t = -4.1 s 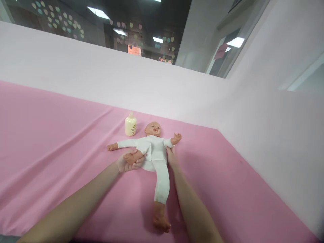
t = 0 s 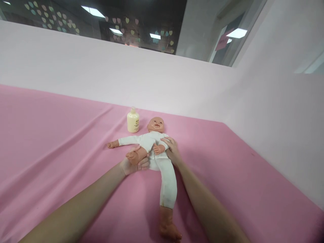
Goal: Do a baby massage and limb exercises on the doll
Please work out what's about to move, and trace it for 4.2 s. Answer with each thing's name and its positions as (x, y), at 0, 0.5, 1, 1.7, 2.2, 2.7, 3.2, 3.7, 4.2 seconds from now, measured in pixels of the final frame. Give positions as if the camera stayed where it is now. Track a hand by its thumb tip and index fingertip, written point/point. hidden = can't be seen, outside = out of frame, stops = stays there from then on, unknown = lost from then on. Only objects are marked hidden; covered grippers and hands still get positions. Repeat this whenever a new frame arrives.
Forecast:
left hand: (141, 145)/(146, 156) (128, 194)/(141, 190) (134, 152)/(140, 164) (140, 146)/(145, 157) (128, 170)/(135, 184) unknown
right hand: (167, 147)/(160, 139) (173, 139)/(172, 135) unknown

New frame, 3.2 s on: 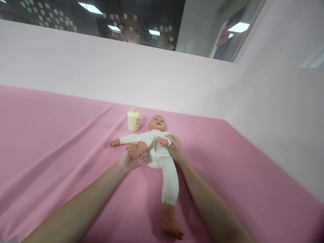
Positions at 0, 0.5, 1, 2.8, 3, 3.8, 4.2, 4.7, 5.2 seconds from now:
left hand: (140, 142)/(150, 147) (142, 140)/(141, 151) (142, 142)/(143, 150) (142, 146)/(148, 151) unknown
right hand: (170, 144)/(164, 136) (169, 144)/(162, 137) (168, 145)/(161, 137) (169, 143)/(164, 136) (171, 138)/(170, 132) (180, 137)/(181, 133) (173, 137)/(172, 133) (169, 143)/(164, 135) (169, 143)/(163, 136)

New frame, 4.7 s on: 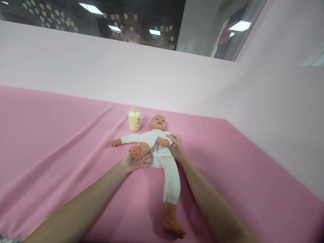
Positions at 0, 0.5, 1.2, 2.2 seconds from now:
left hand: (141, 143)/(150, 151) (143, 144)/(151, 152) (141, 154)/(151, 162) (139, 152)/(149, 162)

